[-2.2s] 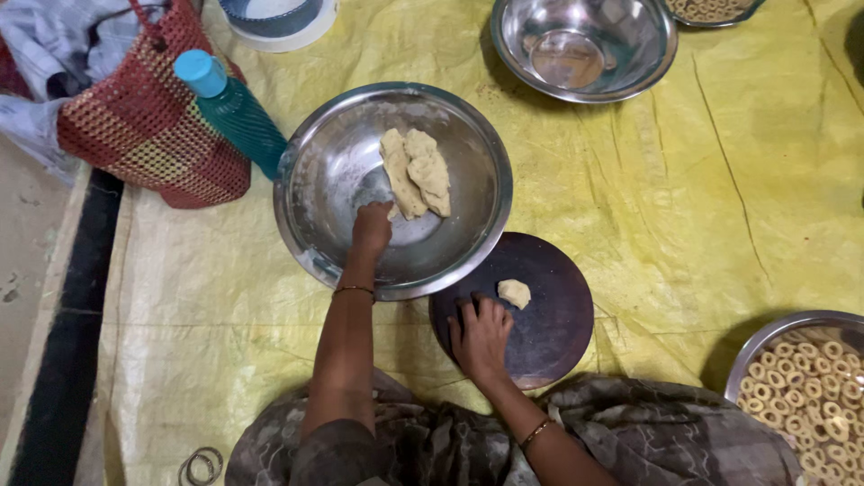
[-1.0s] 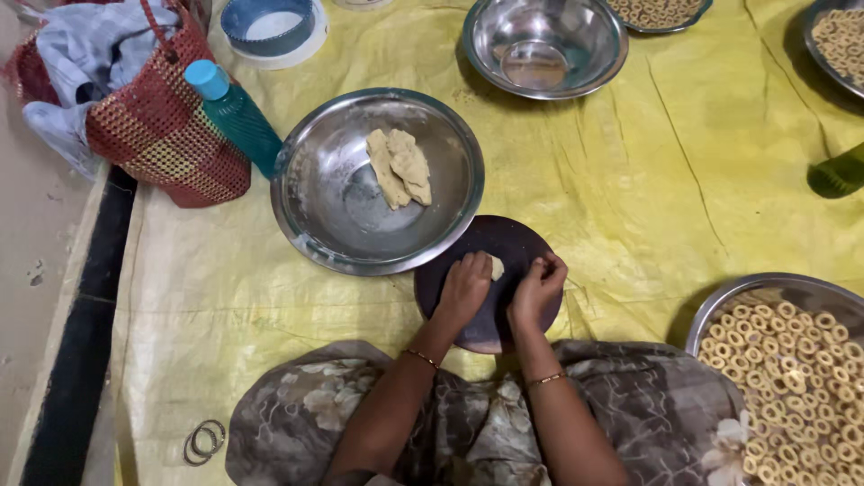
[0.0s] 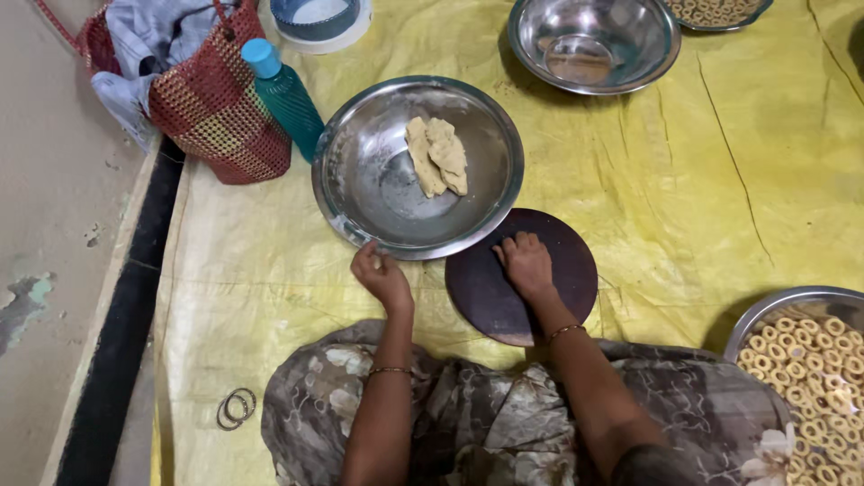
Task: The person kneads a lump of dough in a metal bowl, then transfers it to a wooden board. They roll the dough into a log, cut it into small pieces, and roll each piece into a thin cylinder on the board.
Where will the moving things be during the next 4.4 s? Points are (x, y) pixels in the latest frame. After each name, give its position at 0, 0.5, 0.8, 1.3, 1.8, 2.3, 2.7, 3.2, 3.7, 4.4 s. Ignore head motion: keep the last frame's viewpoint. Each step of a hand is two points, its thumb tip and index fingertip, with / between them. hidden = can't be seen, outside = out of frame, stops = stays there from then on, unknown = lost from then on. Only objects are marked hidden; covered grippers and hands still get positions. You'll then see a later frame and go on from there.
large steel mixing bowl: (419, 167) (419, 167) (419, 167) (413, 172) (405, 178) (430, 179) (518, 279) stops
large lump of dough: (437, 157) (437, 157) (437, 157) (437, 157) (437, 157) (437, 157) (540, 287) (538, 297) (541, 297) (535, 266)
small piece of dough: hidden hidden hidden (513, 261) (465, 204) (520, 235) stops
left hand: (385, 255)/(374, 242) (395, 258)/(380, 251) (394, 256)/(372, 256) (405, 252)/(376, 239) (397, 252)/(398, 248) (409, 268)/(393, 251) (437, 342)/(433, 322) stops
right hand: (496, 248)/(509, 248) (493, 262)/(511, 240) (501, 266)/(509, 255) (507, 267)/(520, 248) (458, 212)/(471, 188) (514, 221)/(517, 205) (538, 238)/(567, 212) (520, 347)/(549, 293) (532, 324)/(544, 294) (550, 260)/(566, 219)

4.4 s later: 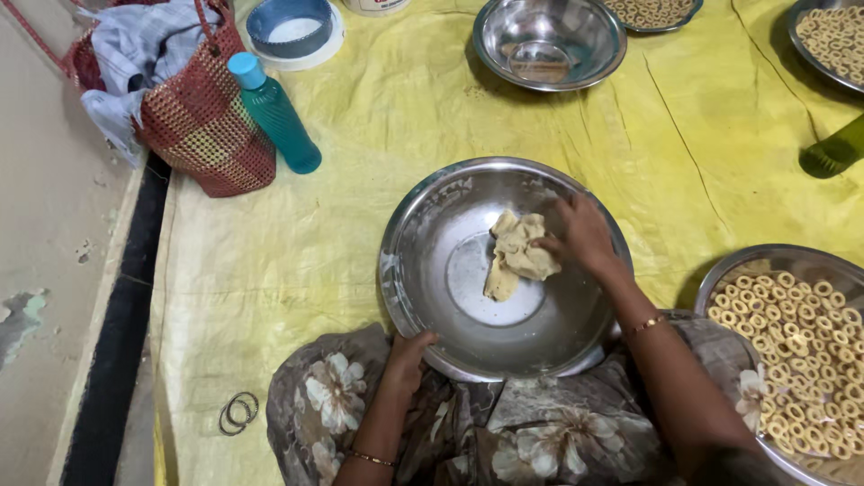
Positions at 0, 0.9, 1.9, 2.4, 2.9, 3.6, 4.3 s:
large lump of dough: (520, 254) (485, 263) (543, 284) (499, 277) (488, 251) (485, 287) (488, 290)
right hand: (534, 244)/(545, 206) (455, 307)/(459, 291) (538, 267)/(538, 237) (483, 352)/(469, 308) (450, 272)/(455, 244) (458, 313)/(456, 268) (506, 363)/(469, 310)

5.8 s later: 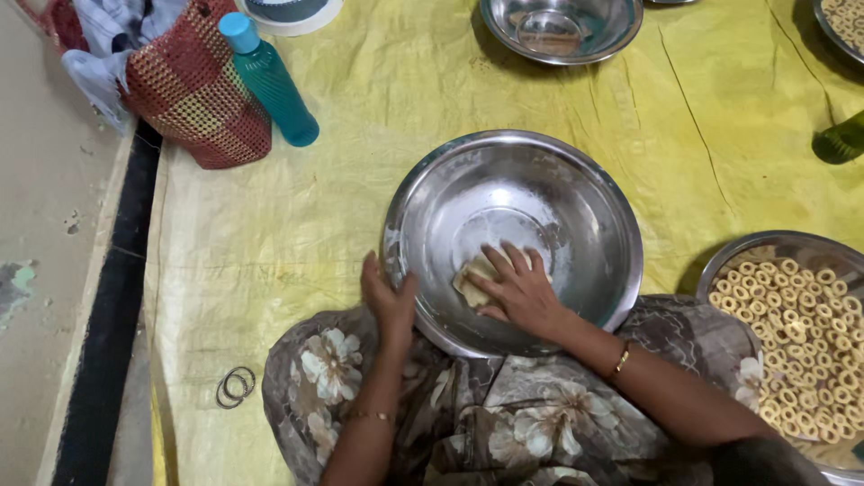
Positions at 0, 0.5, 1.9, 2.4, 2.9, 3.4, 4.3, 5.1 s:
large lump of dough: (481, 281) (490, 276) (492, 229) (495, 220) (498, 223) (498, 254) (499, 253) (499, 294)
left hand: (412, 272)/(371, 255) (414, 236)/(388, 217) (499, 260)/(485, 185) (510, 249)/(496, 189) (499, 256)/(490, 183) (484, 302)/(491, 222) (480, 290)/(485, 225) (499, 327)/(492, 265)
right hand: (483, 312)/(473, 274) (470, 294)/(472, 256) (494, 224)/(495, 196) (501, 203)/(505, 193) (501, 218)/(509, 185) (507, 296)/(496, 233) (529, 280)/(508, 237) (496, 325)/(498, 254)

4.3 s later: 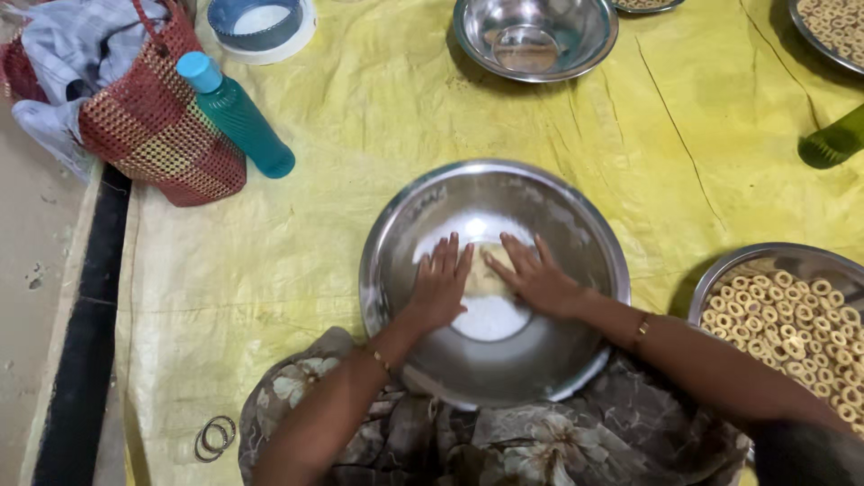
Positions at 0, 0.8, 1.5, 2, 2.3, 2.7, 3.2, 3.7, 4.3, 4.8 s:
large steel mixing bowl: (494, 283) (494, 283) (494, 283) (484, 284) (486, 277) (480, 284) (477, 290) (478, 285) (478, 278) (483, 273)
large lump of dough: (483, 271) (484, 315) (487, 262) (478, 261) (485, 247) (481, 252) (467, 308) (470, 303) (492, 253) (493, 260)
left hand: (466, 311)/(466, 244) (486, 350)/(477, 285) (484, 297)/(477, 238) (403, 248)/(399, 231) (386, 246)/(361, 224) (377, 245)/(360, 224) (378, 244)/(361, 228) stops
right hand: (515, 298)/(492, 255) (482, 347)/(482, 274) (488, 278)/(485, 231) (450, 281)/(452, 236) (446, 270)/(451, 223) (440, 266)/(451, 230) (451, 332)/(450, 298) (439, 293)/(442, 270) (435, 273)/(438, 231) (427, 291)/(438, 252)

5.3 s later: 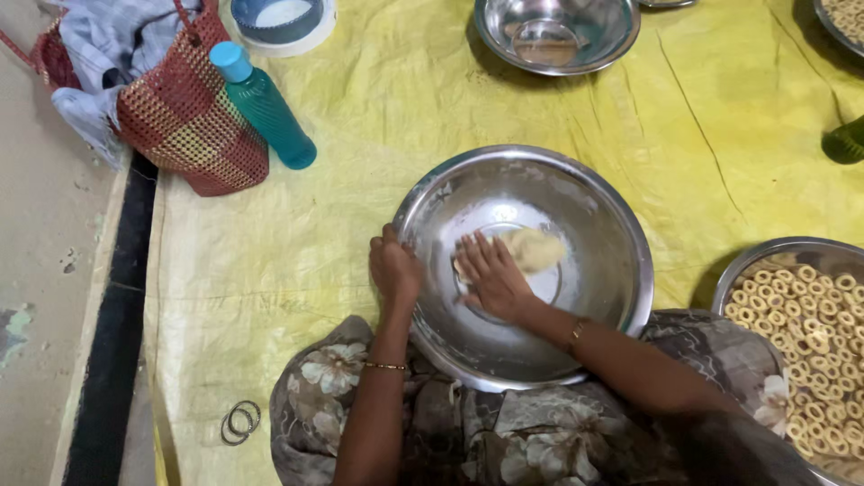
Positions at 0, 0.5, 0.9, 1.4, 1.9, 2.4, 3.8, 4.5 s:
large lump of dough: (516, 254) (523, 295) (522, 289) (530, 250) (515, 278) (520, 288) (509, 291) (499, 261)
right hand: (456, 297)/(457, 248) (464, 324)/(448, 288) (454, 301)/(464, 290) (577, 196)/(541, 201) (510, 255)/(512, 236) (521, 307)/(528, 253) (486, 306)/(490, 276) (500, 286)/(486, 246)

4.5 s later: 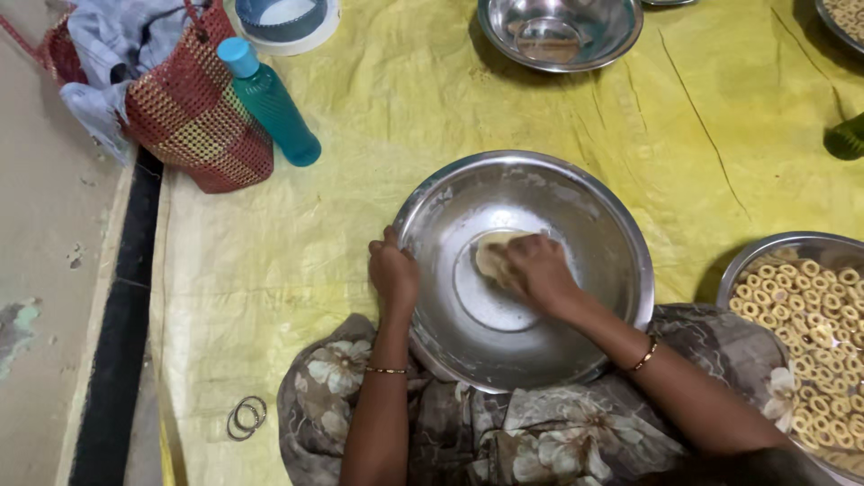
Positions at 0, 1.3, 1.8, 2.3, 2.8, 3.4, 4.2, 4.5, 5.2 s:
large lump of dough: (502, 261) (499, 261) (499, 265) (501, 216) (497, 268) (504, 232) (500, 250) (502, 243) (510, 273)
left hand: (402, 249)/(385, 226) (412, 252)/(392, 227) (410, 251)/(391, 228) (413, 250)/(392, 227) (412, 249)/(391, 226) (414, 248)/(395, 224) (510, 295)/(490, 219) (506, 291)/(494, 219) (512, 345)/(508, 273)
right hand: (502, 286)/(489, 246) (481, 293)/(476, 275) (476, 295)/(470, 260) (481, 247)/(488, 205) (492, 305)/(482, 258) (484, 229)/(486, 209) (502, 248)/(504, 219) (499, 240)/(504, 220) (524, 323)/(521, 266)

